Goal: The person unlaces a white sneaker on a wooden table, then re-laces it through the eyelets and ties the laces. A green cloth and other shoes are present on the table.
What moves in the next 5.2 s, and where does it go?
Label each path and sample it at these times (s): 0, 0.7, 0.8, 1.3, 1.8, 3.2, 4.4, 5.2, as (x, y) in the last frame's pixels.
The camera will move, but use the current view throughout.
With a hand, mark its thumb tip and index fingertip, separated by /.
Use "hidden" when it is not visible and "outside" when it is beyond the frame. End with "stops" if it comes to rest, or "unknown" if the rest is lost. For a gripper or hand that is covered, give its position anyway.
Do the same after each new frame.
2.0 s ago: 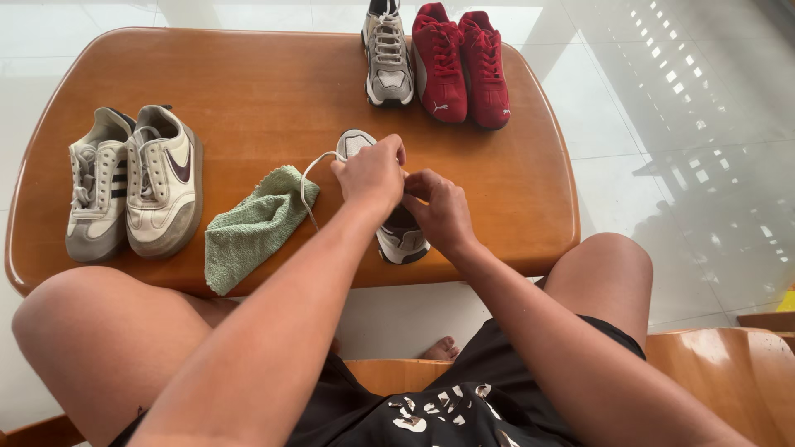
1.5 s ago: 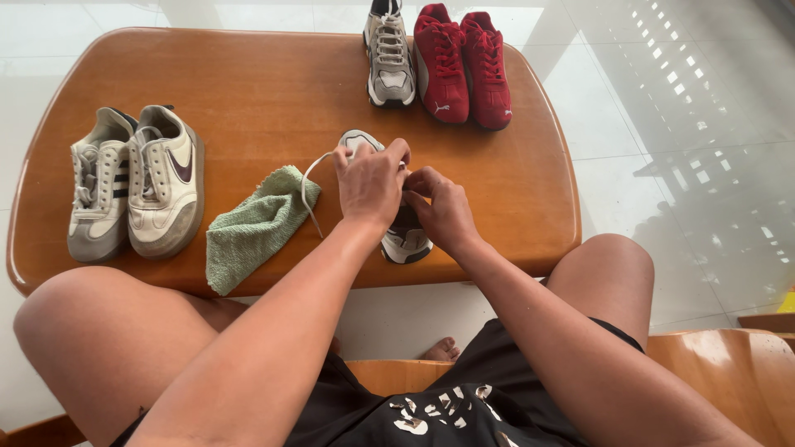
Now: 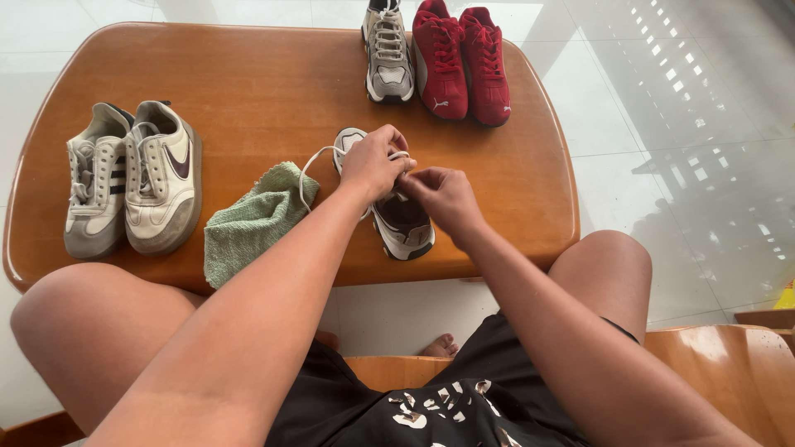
white shoelace: (348, 156) (369, 162) (370, 161) (366, 163) (365, 162) (340, 169) (361, 166) (385, 175)
left hand: (412, 164)/(398, 150) (406, 198)/(390, 192) (405, 200)/(392, 192) (406, 200)/(382, 193) (405, 202)/(379, 197) (371, 185)/(349, 163) (365, 188)/(347, 177) (374, 188)/(367, 173)
right hand: (403, 179)/(404, 184) (410, 186)/(406, 197) (408, 184)/(404, 196) (402, 184)/(398, 199) (405, 184)/(398, 197) (364, 167)/(342, 154) (383, 178)/(387, 161) (497, 146)/(499, 154)

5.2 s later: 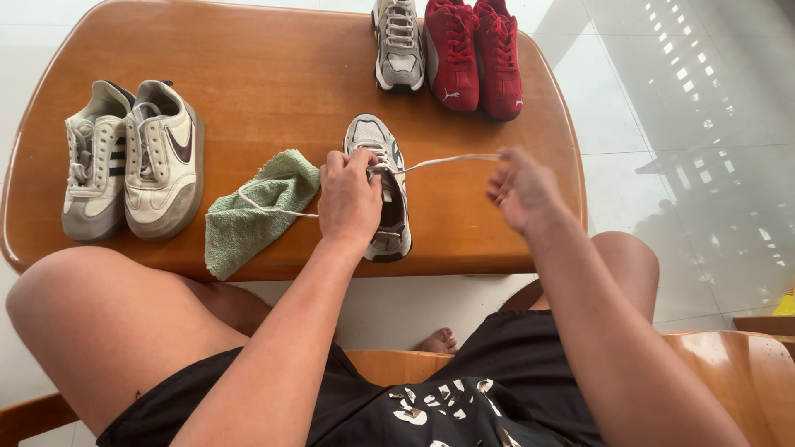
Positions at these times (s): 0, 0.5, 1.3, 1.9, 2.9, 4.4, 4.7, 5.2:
white and grey sneaker: (379, 189) (383, 192) (397, 201) (401, 204) stops
white shoelace: (391, 166) (382, 165) (400, 170) (406, 178) (406, 179) (417, 191) stops
left hand: (381, 179)/(374, 164) (379, 166)/(359, 163) (381, 186)/(378, 177) stops
right hand: (505, 140)/(506, 148) (397, 182)/(395, 159) (416, 161)/(410, 174) (411, 163)/(403, 183) (407, 181)/(417, 194) (438, 175)/(428, 191) (406, 169)/(412, 164) (411, 182)/(406, 189)

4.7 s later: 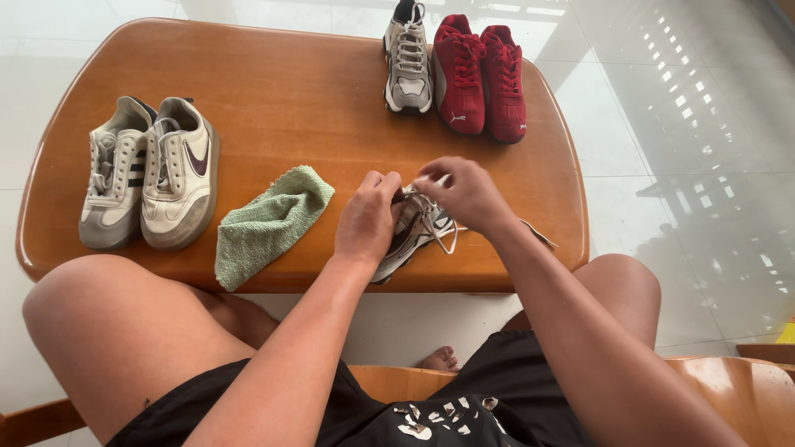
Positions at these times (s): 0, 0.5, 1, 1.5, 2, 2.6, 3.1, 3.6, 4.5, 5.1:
left hand: (402, 203)/(394, 194) (400, 199)/(392, 192) (403, 203)/(396, 194) (402, 203)/(394, 195) (401, 202)/(393, 193) (402, 204)/(396, 195) (402, 187)/(399, 189) (410, 190)/(400, 191) (418, 198)/(403, 202) (420, 198)/(404, 196)
right hand: (418, 184)/(424, 179) (423, 197)/(418, 204) (410, 194)/(419, 199) (416, 186)/(416, 205) (417, 193)/(411, 205) (414, 189)/(410, 205) (416, 189)/(412, 203) (415, 194)/(415, 210) (424, 195)/(416, 206) (424, 194)/(419, 205)

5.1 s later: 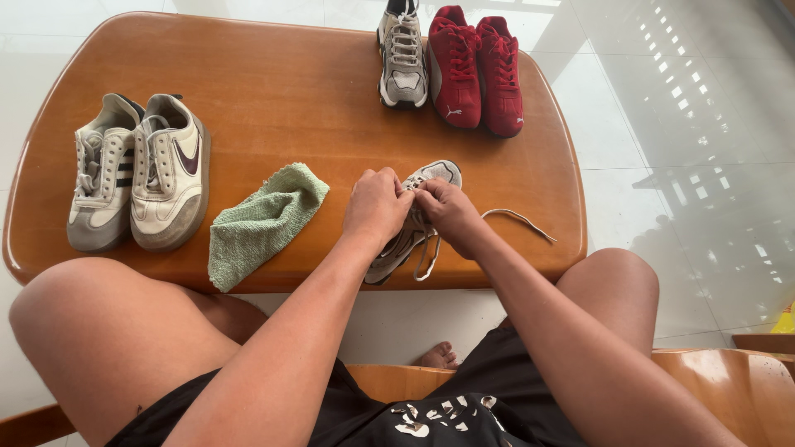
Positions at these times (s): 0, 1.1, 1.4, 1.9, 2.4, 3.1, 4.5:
right hand: (416, 190)/(411, 201) (407, 198)/(415, 200) (409, 192)/(411, 199) (416, 187)/(414, 194) (406, 196)/(407, 190) (408, 185)/(402, 183) (405, 185)/(404, 181)

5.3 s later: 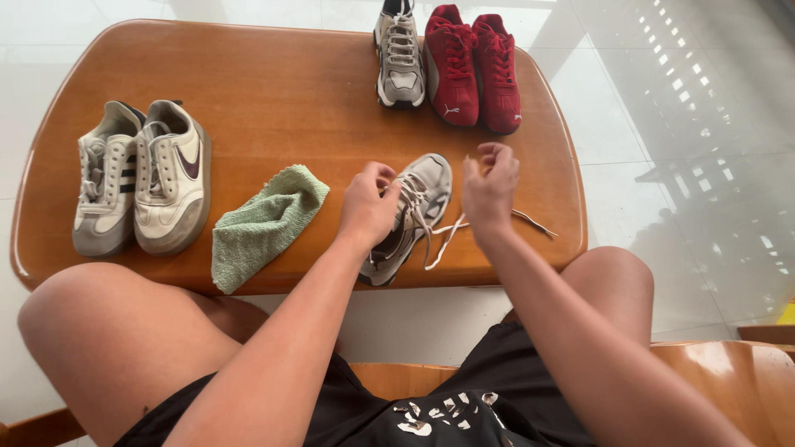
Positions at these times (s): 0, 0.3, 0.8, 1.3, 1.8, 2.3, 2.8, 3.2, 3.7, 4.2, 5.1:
white and grey sneaker: (406, 219) (407, 216) (399, 208) (402, 203) (400, 205) (403, 208) (403, 211) (403, 211) (402, 211) (402, 207) (404, 204)
white shoelace: (419, 206) (414, 192) (402, 188) (393, 180) (395, 188) (406, 187) (394, 189) (399, 188) (399, 188) (386, 185) (399, 187)
left hand: (397, 181)/(390, 174) (392, 187)/(397, 186) (402, 199)/(394, 188) (370, 152)/(367, 175) (391, 155)/(400, 171) (419, 181)/(413, 201) (387, 203)/(374, 178) (411, 198)/(401, 180) (402, 194)/(395, 181) (358, 172)/(364, 177) (403, 167)/(395, 177)
right hand: (466, 159)/(478, 150) (408, 217)/(421, 194) (419, 198)/(431, 186) (419, 193)/(427, 187) (415, 196)/(419, 186) (408, 194)/(428, 190) (411, 200)/(425, 191) (414, 199)/(429, 195) (413, 200)/(426, 193) stops

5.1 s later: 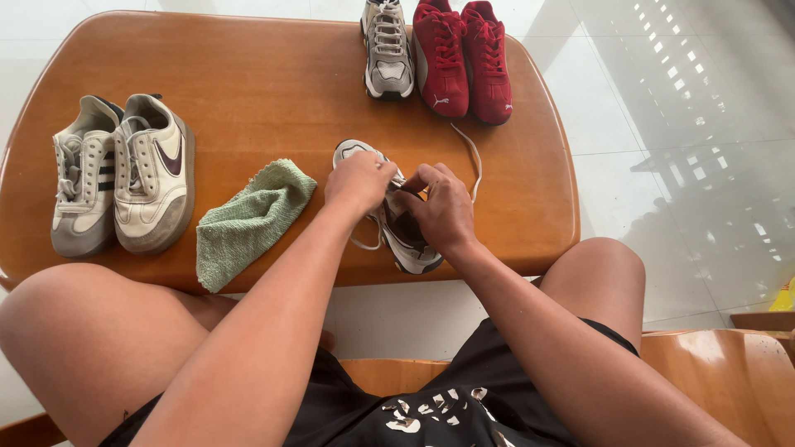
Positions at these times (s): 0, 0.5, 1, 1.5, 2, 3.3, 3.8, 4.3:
white shoelace: (385, 187) (380, 191) (386, 186) (402, 182) (400, 188) (409, 191) (400, 185) (422, 199)
left hand: (389, 167)/(381, 177) (354, 189)/(344, 203) (396, 208)/(376, 191) (365, 194)/(362, 181) (377, 203)/(374, 187) (377, 200)/(373, 189) (379, 202)/(377, 189) (370, 194)/(361, 186)
right hand: (398, 195)/(410, 191) (412, 190)/(415, 173) (395, 188)/(396, 181) (431, 167)/(421, 177) (397, 172)/(397, 179) (470, 174)/(478, 156) (405, 173)/(410, 171) (480, 171)/(500, 162)

